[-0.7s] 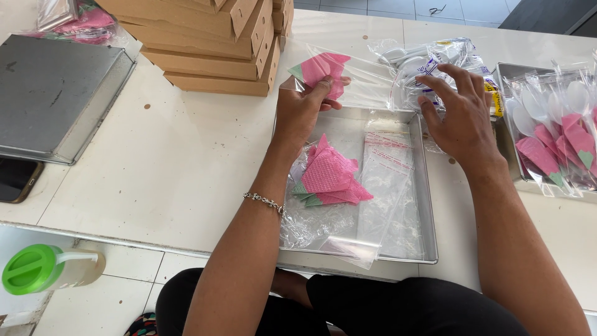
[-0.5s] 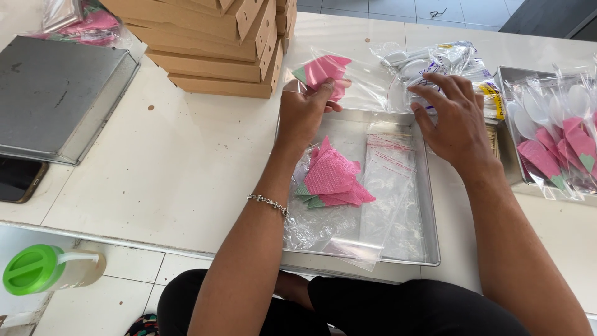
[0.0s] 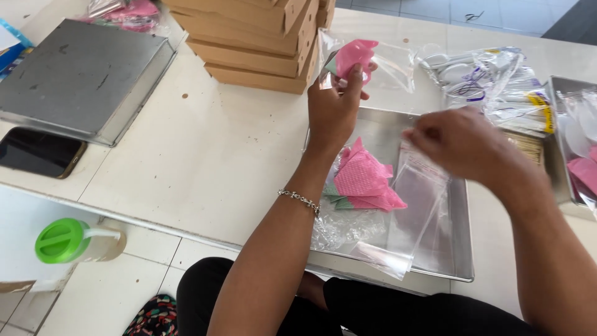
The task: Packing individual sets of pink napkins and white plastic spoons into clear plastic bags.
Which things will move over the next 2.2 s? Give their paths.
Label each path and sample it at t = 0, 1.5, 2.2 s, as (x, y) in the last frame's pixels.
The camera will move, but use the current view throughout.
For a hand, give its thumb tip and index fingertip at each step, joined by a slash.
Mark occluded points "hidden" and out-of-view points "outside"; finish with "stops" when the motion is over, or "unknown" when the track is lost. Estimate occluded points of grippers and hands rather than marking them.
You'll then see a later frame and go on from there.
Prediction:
wooden toothpick: hidden (458, 74) (413, 77)
left hand: (359, 70)/(360, 68) (359, 71)/(352, 54) (365, 66)/(356, 53)
right hand: (407, 132)/(426, 156) (472, 69)/(473, 71) (436, 81)/(439, 79)

